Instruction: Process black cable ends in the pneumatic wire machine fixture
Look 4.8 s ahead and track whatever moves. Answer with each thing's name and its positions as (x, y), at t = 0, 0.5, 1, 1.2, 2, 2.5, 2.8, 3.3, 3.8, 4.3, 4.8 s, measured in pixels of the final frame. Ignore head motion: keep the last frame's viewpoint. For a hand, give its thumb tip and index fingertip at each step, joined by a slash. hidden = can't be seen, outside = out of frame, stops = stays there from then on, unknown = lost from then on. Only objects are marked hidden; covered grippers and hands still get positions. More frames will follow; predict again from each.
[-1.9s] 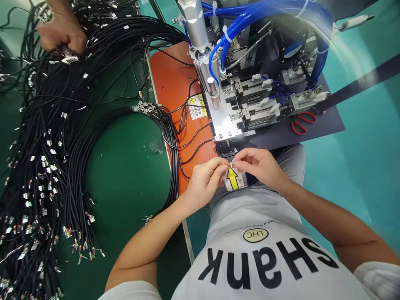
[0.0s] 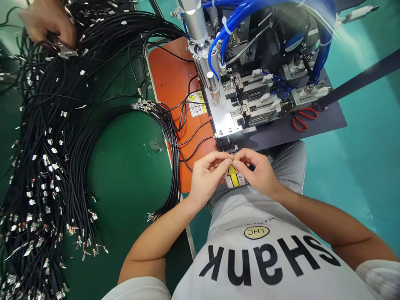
left hand: (232, 161)/(232, 159) (232, 159)/(231, 160) (232, 159)/(229, 160) (233, 160)/(229, 160) (231, 162)/(229, 165) (234, 165)/(229, 166) (234, 163)/(230, 164) (226, 155)/(231, 150) (223, 154)/(232, 148) stops
right hand: (233, 162)/(235, 166) (234, 162)/(236, 166) (235, 162)/(235, 166) (235, 163)/(235, 167) (237, 162)/(232, 162) (233, 161)/(233, 163) (235, 159)/(236, 163) (238, 143)/(239, 148) stops

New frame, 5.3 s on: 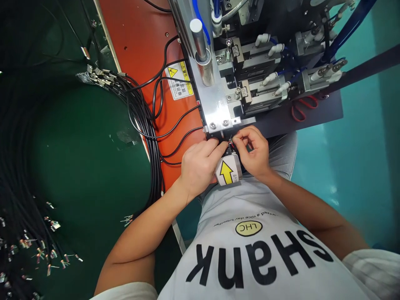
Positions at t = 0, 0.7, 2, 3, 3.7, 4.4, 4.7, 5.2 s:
black cable with stripped wire ends: (164, 161) (165, 160) (168, 159) (165, 162) (162, 157) (168, 140) stops
black cable with stripped wire ends: hidden hidden hidden hidden hidden hidden (142, 154) (130, 161)
left hand: (220, 153)/(227, 144) (220, 154)/(227, 143) (221, 153)/(226, 144) (213, 164)/(219, 147) (197, 169)/(203, 148) (188, 176)/(192, 158) (145, 182)/(145, 181) (143, 186)/(160, 173)
right hand: (237, 138)/(236, 142) (235, 136)/(234, 139) (237, 140)/(237, 142) (233, 137)/(235, 143) (233, 137)/(235, 144) (260, 149)/(254, 149) (257, 158)/(251, 157) (232, 184)/(228, 181)

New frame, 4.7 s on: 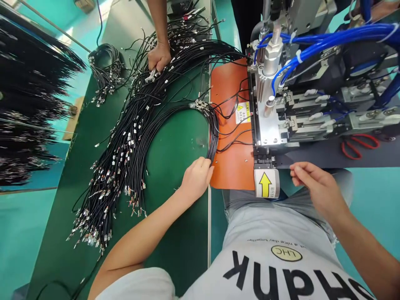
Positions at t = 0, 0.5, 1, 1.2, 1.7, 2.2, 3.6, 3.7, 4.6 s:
black cable with stripped wire ends: (214, 150) (219, 147) (232, 139) (234, 140) (236, 145) (226, 154) (230, 148) stops
left hand: (210, 167)/(209, 168) (221, 163)/(229, 159) (251, 163)/(255, 157) (192, 126)/(192, 119) (189, 103)/(186, 100) (251, 177)/(255, 173) (272, 168)/(271, 167) (273, 168)/(271, 167) (274, 160)/(274, 160)
right hand: (297, 169)/(292, 170) (274, 181)/(270, 179) (261, 187)/(251, 183) (268, 188)/(260, 179) (271, 191)/(264, 185) (274, 182)/(273, 170) (276, 175)/(272, 173) (278, 173)/(276, 172) (274, 167)/(275, 171)

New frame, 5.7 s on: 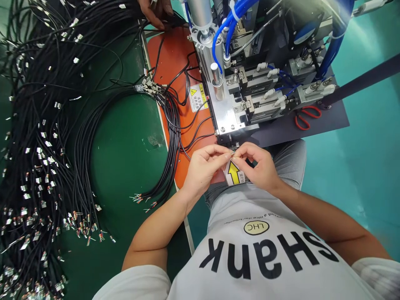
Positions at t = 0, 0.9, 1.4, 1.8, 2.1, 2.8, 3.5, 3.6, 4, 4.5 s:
left hand: (233, 155)/(231, 155) (234, 156)/(231, 157) (237, 159)/(232, 159) (236, 158)/(232, 159) (234, 157)/(231, 158) (238, 158)/(232, 158) (231, 157)/(237, 150) (229, 153)/(234, 147) stops
right hand: (235, 158)/(237, 163) (237, 157)/(238, 158) (237, 155)/(238, 156) (236, 157)/(237, 159) (236, 155)/(238, 160) (240, 156)/(239, 155) (241, 149)/(243, 151) (240, 143)/(242, 146) (239, 140)/(242, 143) (239, 140)/(242, 143)

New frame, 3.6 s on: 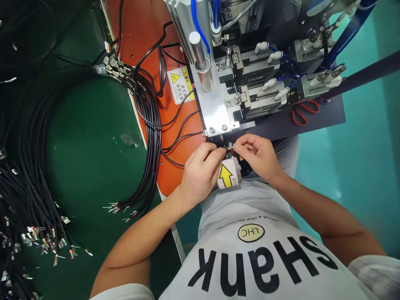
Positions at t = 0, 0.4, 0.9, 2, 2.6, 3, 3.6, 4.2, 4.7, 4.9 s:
black cable with stripped wire ends: (163, 153) (165, 149) (166, 150) (163, 151) (163, 152) (166, 154) (164, 154) (171, 152) (173, 152) (169, 152)
left hand: (221, 159)/(227, 152) (218, 157)/(228, 147) (219, 156)/(227, 146) (218, 154)/(225, 146) (219, 156)/(224, 146) (220, 162)/(227, 147) (219, 160)/(226, 147) (220, 161)/(228, 146) (219, 161)/(227, 146) (212, 169)/(218, 150)
right hand: (234, 147)/(236, 149) (232, 142)/(236, 145) (233, 142)/(236, 145) (231, 141)/(234, 145) (235, 143)/(234, 145) (235, 142)/(236, 148) (236, 145)/(235, 149) (233, 147)/(244, 147) (239, 143)/(241, 148) (240, 139)/(240, 148)

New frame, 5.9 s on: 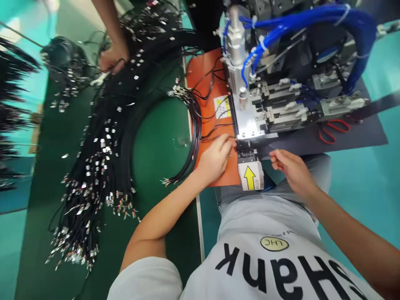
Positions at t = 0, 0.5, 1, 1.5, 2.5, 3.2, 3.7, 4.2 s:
black cable with stripped wire ends: hidden (192, 139) (213, 130) (203, 148) (207, 146) (209, 142) stops
left hand: (224, 154)/(228, 149) (191, 159)/(192, 151) (236, 163)/(241, 159) (237, 173)/(242, 168) (249, 161)/(250, 154) (249, 153)/(253, 154) (250, 155)/(252, 154) (250, 155)/(248, 154)
right hand: (276, 153)/(270, 156) (268, 163)/(265, 169) (257, 179)/(255, 167) (244, 170)/(244, 168) (254, 170)/(250, 168) (252, 161)/(253, 164) (249, 158)/(251, 162) (249, 159)/(251, 163)

